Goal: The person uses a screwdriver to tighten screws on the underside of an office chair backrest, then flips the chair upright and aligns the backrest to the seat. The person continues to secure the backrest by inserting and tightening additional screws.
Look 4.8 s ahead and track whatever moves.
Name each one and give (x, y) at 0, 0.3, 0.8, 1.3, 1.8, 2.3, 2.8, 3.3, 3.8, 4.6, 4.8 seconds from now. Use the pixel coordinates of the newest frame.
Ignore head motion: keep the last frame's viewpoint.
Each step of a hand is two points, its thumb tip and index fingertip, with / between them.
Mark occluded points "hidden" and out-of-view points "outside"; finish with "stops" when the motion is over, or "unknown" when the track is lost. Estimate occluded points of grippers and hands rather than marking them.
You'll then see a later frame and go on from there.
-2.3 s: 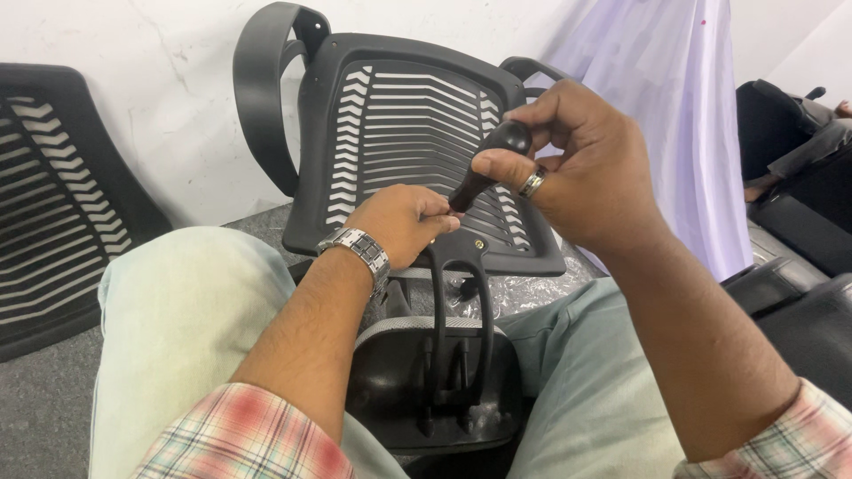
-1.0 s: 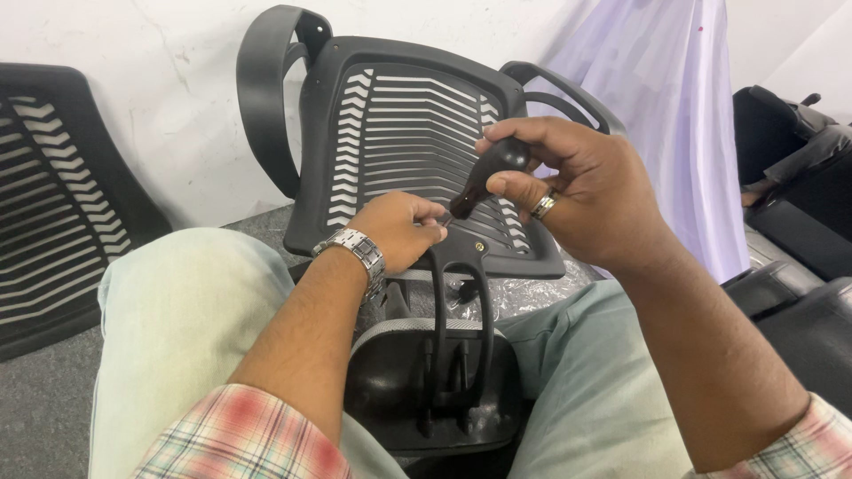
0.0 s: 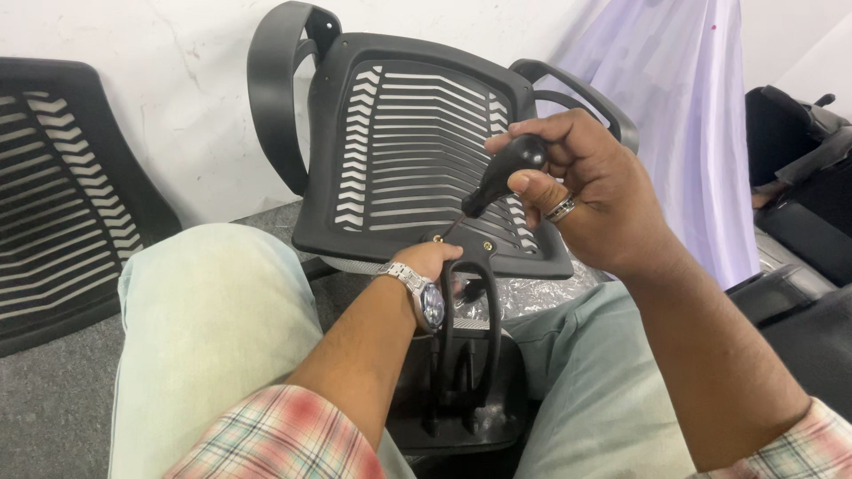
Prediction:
left hand: (459, 248)/(458, 259) (457, 247)/(454, 257) (455, 244)/(448, 252) (454, 242)/(446, 251) (455, 241)/(439, 253) (453, 240)/(445, 249) (453, 240)/(447, 248) (453, 241)/(441, 252) (455, 241)/(442, 252) stops
right hand: (517, 175)/(518, 138) (500, 172)/(530, 148) (524, 171)/(510, 120) (503, 166)/(520, 132) (509, 178)/(517, 123) (509, 178)/(521, 125) (511, 180)/(523, 127) (510, 183)/(519, 127) (518, 192)/(534, 142) (508, 191)/(541, 157) (512, 200)/(523, 130)

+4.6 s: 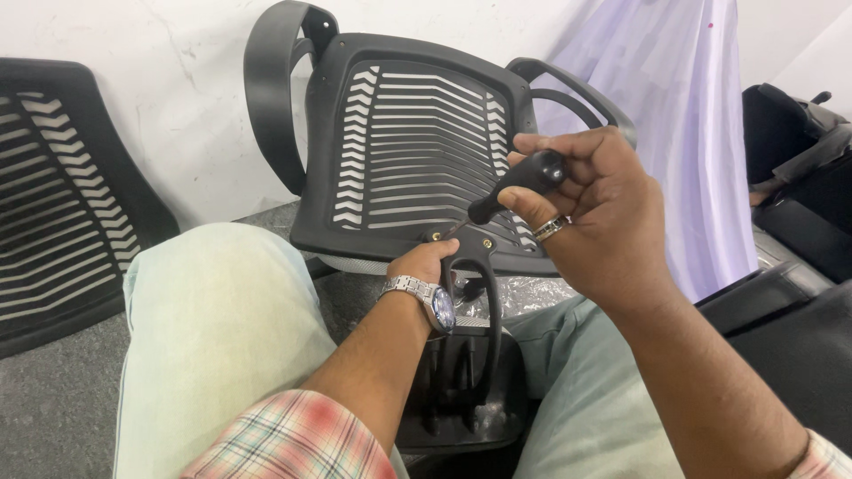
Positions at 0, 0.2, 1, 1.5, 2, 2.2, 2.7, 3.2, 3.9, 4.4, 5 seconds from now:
black-handled screwdriver: (507, 192) (506, 190) (494, 218) (496, 215) (482, 231) (503, 224) (504, 200) (510, 201) (513, 199) (501, 194) (501, 197)
right hand: (511, 190)/(544, 155) (515, 199)/(526, 129) (486, 223)/(519, 186) (506, 234)/(494, 161) (473, 254)/(491, 202) (492, 234)/(534, 205) (518, 218)/(528, 150) (525, 215)/(540, 156) (531, 211)/(545, 157) (512, 210)/(520, 151) (511, 213)/(519, 165)

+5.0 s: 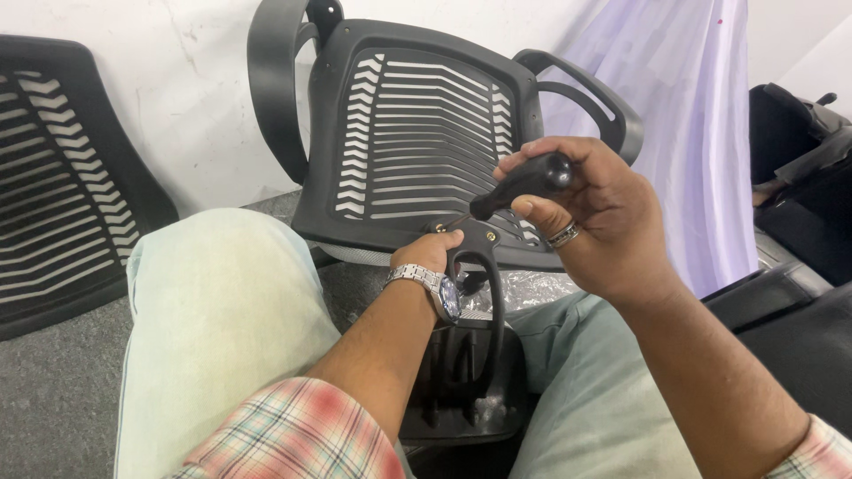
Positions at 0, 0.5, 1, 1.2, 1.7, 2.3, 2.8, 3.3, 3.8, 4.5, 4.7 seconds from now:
black-handled screwdriver: (510, 189) (513, 185) (515, 178) (517, 179) (516, 172) (579, 170) (581, 176) (574, 198) (575, 204) (559, 199) (557, 196)
left hand: (459, 232)/(447, 243) (459, 230)/(452, 239) (460, 231)/(453, 239) (459, 230)/(452, 238) (459, 229)/(453, 234) (476, 236)/(465, 251) (480, 236)/(474, 248) stops
right hand: (520, 205)/(529, 157) (512, 188)/(536, 154) (506, 171)/(540, 153) (513, 171)/(546, 151) (531, 178)/(551, 122) (599, 160)/(625, 117) (609, 177)/(628, 108) (571, 209)/(606, 169) (580, 217)/(613, 178) (556, 212)/(573, 159) (546, 204)/(575, 153)

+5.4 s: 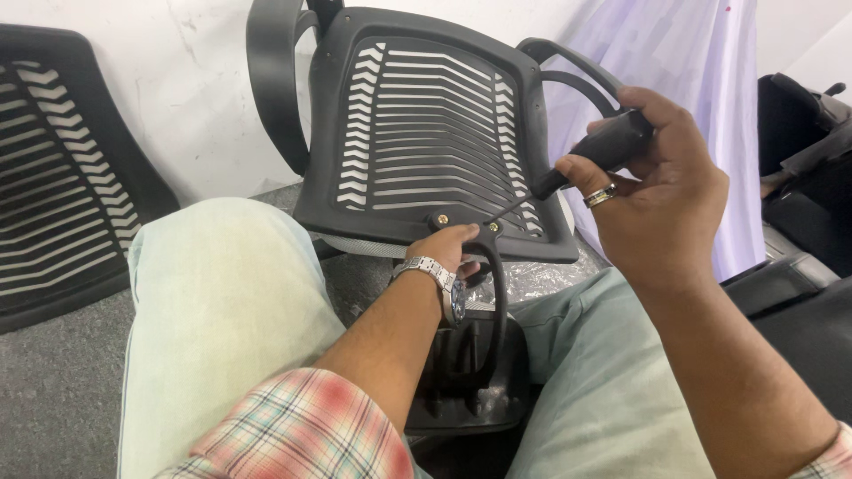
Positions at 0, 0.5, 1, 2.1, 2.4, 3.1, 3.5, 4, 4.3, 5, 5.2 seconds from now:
black-handled screwdriver: (579, 162) (537, 188) (530, 206) (523, 196) (521, 190) (519, 183) (520, 169) (526, 177) (513, 173) (509, 172) (503, 178)
right hand: (562, 163)/(614, 102) (549, 205)/(571, 161) (573, 225)/(593, 217) (569, 200)/(577, 211) (559, 207)/(574, 203) (557, 198)/(574, 190) (530, 176)/(530, 135) (518, 157)/(545, 131) (531, 150)/(538, 104) (509, 175)/(526, 123) (496, 177)/(522, 137)

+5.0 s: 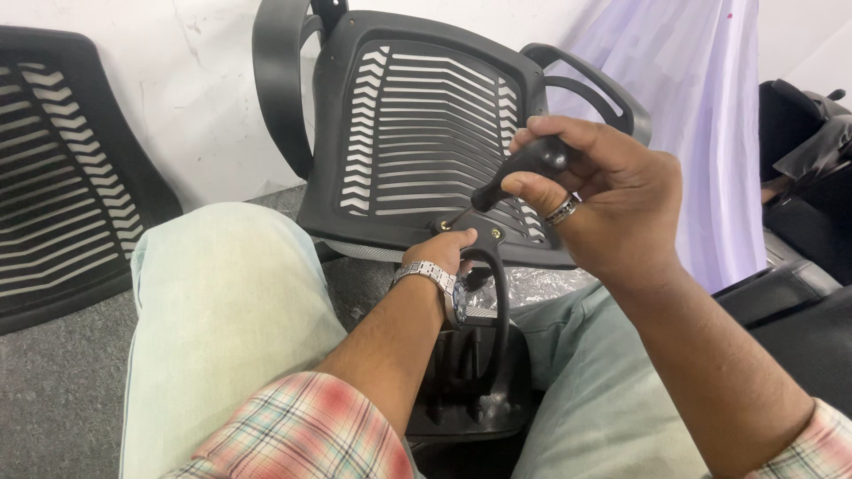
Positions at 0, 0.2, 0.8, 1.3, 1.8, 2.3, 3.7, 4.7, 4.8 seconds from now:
black-handled screwdriver: (509, 177) (503, 184) (499, 180) (504, 171) (507, 173) (516, 174) (560, 249) (719, 408) (734, 420)
black slatted chair backrest with headrest: (434, 134) (433, 136) (432, 138) (434, 136) (434, 137) (432, 137) (435, 144) (428, 159) (428, 159)
left hand: (473, 231)/(466, 241) (472, 231)/(465, 241) (473, 234)/(467, 244) (472, 232)/(462, 242) (472, 231)/(465, 242) (472, 232)/(463, 241) (463, 236)/(433, 223) (715, 336)/(722, 357) (743, 358)/(741, 380)
right hand: (509, 180)/(526, 128) (496, 182)/(522, 143) (516, 180)/(517, 108) (501, 156)/(531, 122) (531, 168)/(542, 116) (532, 170)/(554, 132) (611, 258)/(591, 269) (713, 395)/(673, 400) (727, 408)/(691, 415)

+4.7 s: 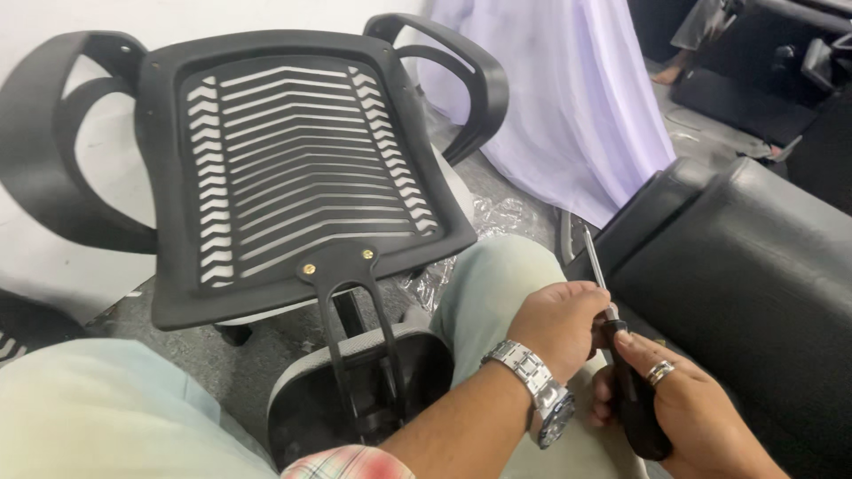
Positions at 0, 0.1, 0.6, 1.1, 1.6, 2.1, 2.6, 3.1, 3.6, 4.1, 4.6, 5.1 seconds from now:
black-handled screwdriver: (622, 359) (643, 363) (677, 376) (690, 405) (680, 430) hidden hidden hidden hidden hidden hidden hidden
black slatted chair backrest with headrest: (300, 170) (300, 170) (300, 170) (300, 170) (300, 170) (309, 174) (325, 176) (319, 171) (308, 115) (316, 116) (315, 58) (325, 40)
left hand: (604, 287)/(616, 306) (637, 299)/(641, 321) (681, 372)/(671, 386) (668, 417)/(668, 421) (642, 286)/(655, 298) (358, 235)/(365, 223) (284, 329)/(271, 279) (284, 300)/(270, 258) (255, 157)/(228, 137) (261, 141)/(242, 130) (222, 65)/(222, 41) outside
right hand: (627, 337)/(595, 351) (645, 344)/(618, 358) (668, 433)/(666, 425) (669, 447)/(686, 435) (625, 321)/(631, 294) (450, 290)/(459, 238) (436, 300)/(420, 246) (437, 277)/(413, 241) (440, 166)/(463, 125) (445, 213)/(427, 218) (535, 73)/(419, 62) outside

